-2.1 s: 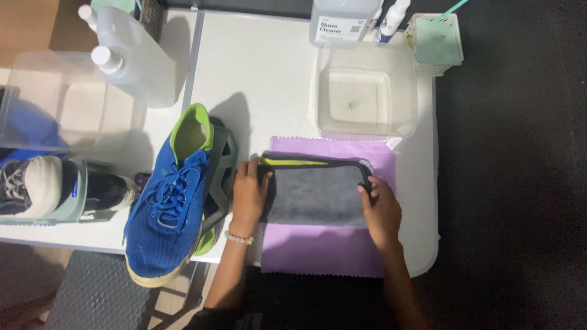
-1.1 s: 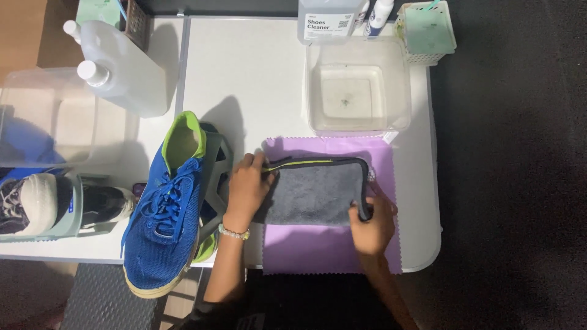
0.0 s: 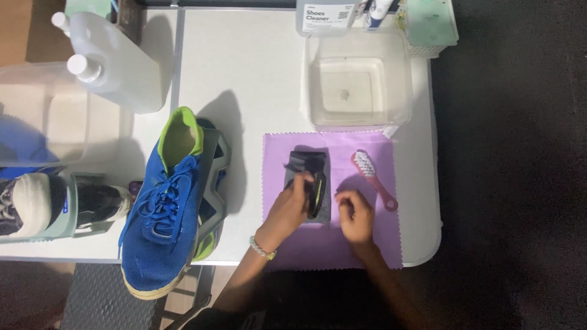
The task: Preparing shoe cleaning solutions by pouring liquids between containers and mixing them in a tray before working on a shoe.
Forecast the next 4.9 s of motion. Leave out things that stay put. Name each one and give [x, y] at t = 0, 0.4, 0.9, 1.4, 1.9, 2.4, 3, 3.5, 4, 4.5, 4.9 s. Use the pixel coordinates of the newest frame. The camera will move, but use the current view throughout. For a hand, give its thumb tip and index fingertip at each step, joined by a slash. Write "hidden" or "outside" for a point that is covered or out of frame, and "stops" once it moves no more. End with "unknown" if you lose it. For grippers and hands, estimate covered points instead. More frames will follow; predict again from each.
gray and yellow microfiber cloth: [309, 185] [307, 184] [307, 187] [304, 191] [426, 158] [390, 160] [404, 170] stops
blue sneaker with green lining: [165, 204] [165, 204] [165, 204] [165, 204] [165, 204] [165, 204] [156, 206] [194, 187] [345, 184] [315, 205] [305, 183]
left hand: [308, 207]/[314, 185] [322, 210]/[313, 200] [307, 201]/[304, 190] [288, 201]/[299, 183] [297, 228]/[311, 218] [171, 212]/[134, 182] [175, 162]/[160, 155] [193, 177]/[179, 163] [308, 174]/[301, 190] [282, 231]/[286, 222] [275, 198]/[289, 197]
right hand: [342, 201]/[336, 201] [314, 185]/[314, 160] [316, 180]/[311, 168] [307, 183]/[309, 161] [421, 170]/[440, 148] [392, 167]/[400, 139] [401, 187]/[401, 173] [328, 241]/[328, 204] [416, 208]/[453, 186] [347, 202]/[366, 177] [370, 191]/[379, 180]

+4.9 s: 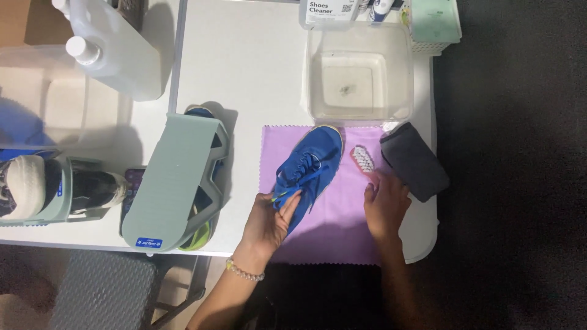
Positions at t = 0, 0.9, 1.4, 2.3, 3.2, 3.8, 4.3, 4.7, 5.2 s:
blue sneaker with green lining: [305, 176] [302, 180] [301, 182] [303, 182] [300, 184] [294, 184] [300, 183] stops
left hand: [274, 190]/[288, 189] [269, 207]/[272, 188] [266, 196]/[265, 176] [287, 198]/[290, 194] [298, 196]/[297, 173] [242, 156]/[241, 148] [288, 201]/[285, 182] [273, 194]/[278, 190] [293, 200]/[295, 197]
right hand: [369, 186]/[378, 176] [322, 199]/[323, 183] [337, 178]/[334, 181] [316, 204]/[312, 193] [350, 192]/[352, 186] [441, 182]/[435, 182] [312, 204]/[314, 202] [291, 191]/[295, 187] [298, 173]/[283, 177]

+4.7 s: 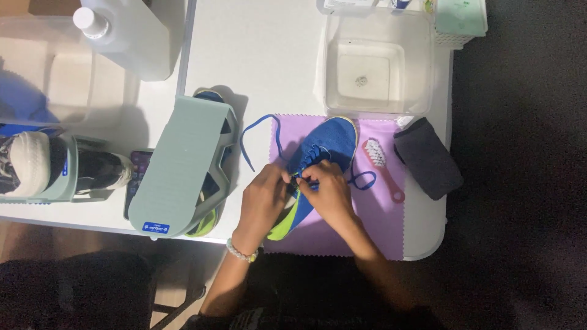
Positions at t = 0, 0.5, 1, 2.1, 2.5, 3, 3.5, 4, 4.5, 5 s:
blue sneaker with green lining: [311, 174] [312, 175] [309, 178] [314, 176] [315, 174] [312, 172] [321, 180] [335, 186] [329, 184] [334, 187]
pink brush with white bristles: [382, 169] [382, 169] [382, 169] [383, 167] [381, 170] [445, 162] [429, 164] stops
left hand: [283, 185]/[288, 181] [303, 192]/[305, 189] [294, 155]/[297, 167] [275, 150]/[273, 115] [319, 209]/[304, 190] [313, 211]/[293, 198] [290, 215]/[302, 214] [304, 200]/[309, 201] [341, 183]/[335, 169] [343, 181]/[335, 176]
right hand: [300, 183]/[305, 178] [311, 165]/[294, 168] [320, 195]/[307, 186] [379, 183]/[387, 174] [379, 183]/[387, 175] [444, 176]/[451, 163] [429, 180]/[432, 166] [356, 184]/[348, 170] [335, 182]/[338, 173] [343, 170]/[345, 166]

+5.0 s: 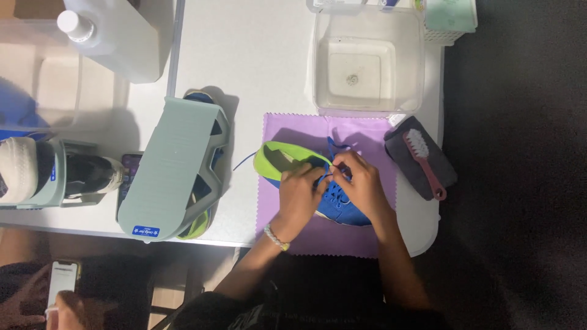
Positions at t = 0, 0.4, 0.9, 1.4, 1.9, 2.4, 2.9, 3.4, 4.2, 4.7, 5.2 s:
left hand: [334, 179]/[326, 175] [312, 187]/[320, 179] [265, 230]/[294, 216] [296, 197]/[277, 197] [312, 190]/[310, 186] [310, 194]/[310, 190] [310, 195]/[311, 191] [318, 201]/[312, 193] [327, 192]/[326, 198] [273, 201]/[306, 174] [252, 170]/[286, 168]
right hand: [333, 168]/[335, 164] [331, 167]/[334, 162] [336, 162]/[339, 155] [326, 183]/[327, 184] [363, 159]/[365, 146] [336, 168]/[332, 168] [323, 189]/[317, 188] [451, 146]/[441, 149] [336, 174]/[338, 164] [338, 168]/[341, 165] [340, 169]/[336, 167]

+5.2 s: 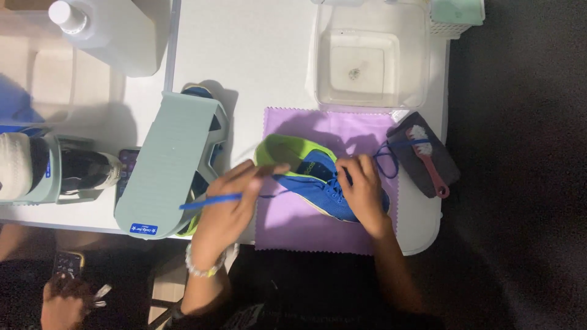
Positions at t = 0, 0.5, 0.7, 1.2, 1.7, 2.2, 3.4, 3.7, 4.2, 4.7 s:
left hand: [253, 172]/[287, 169] [322, 193]/[330, 170] [314, 191]/[320, 183] [312, 192]/[316, 188] [311, 194]/[316, 189] [324, 202]/[316, 191] [330, 192]/[331, 187] [304, 182]/[307, 199] [320, 230]/[331, 236] [295, 172]/[268, 146]
right hand: [343, 167]/[338, 165] [336, 182]/[336, 181] [371, 160]/[374, 161] [332, 185]/[329, 189] [341, 190]/[328, 181] [450, 155]/[446, 151] [342, 183]/[363, 152] [343, 182]/[363, 152] [341, 182]/[361, 152] [342, 179]/[353, 151]

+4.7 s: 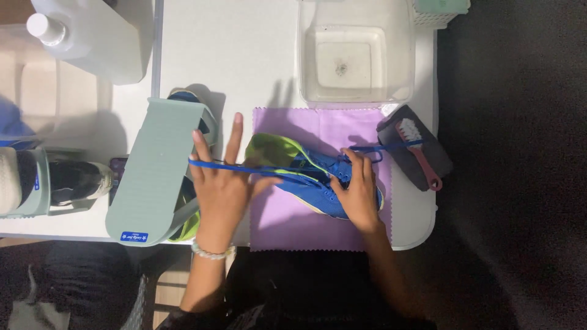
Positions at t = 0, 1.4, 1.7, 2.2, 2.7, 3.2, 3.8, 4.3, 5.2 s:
left hand: [283, 174]/[255, 148] [318, 193]/[320, 175] [306, 196]/[309, 192] [302, 197]/[311, 192] [304, 195]/[310, 193] [304, 194]/[313, 194] [332, 193]/[322, 187] [329, 199]/[330, 195] [281, 239]/[312, 238]
right hand: [334, 177]/[343, 149] [334, 188]/[333, 188] [368, 170]/[366, 169] [337, 181]/[336, 183] [324, 191]/[323, 185] [477, 139]/[472, 145] [369, 160]/[372, 145] [342, 184]/[345, 176] [344, 176]/[348, 174]

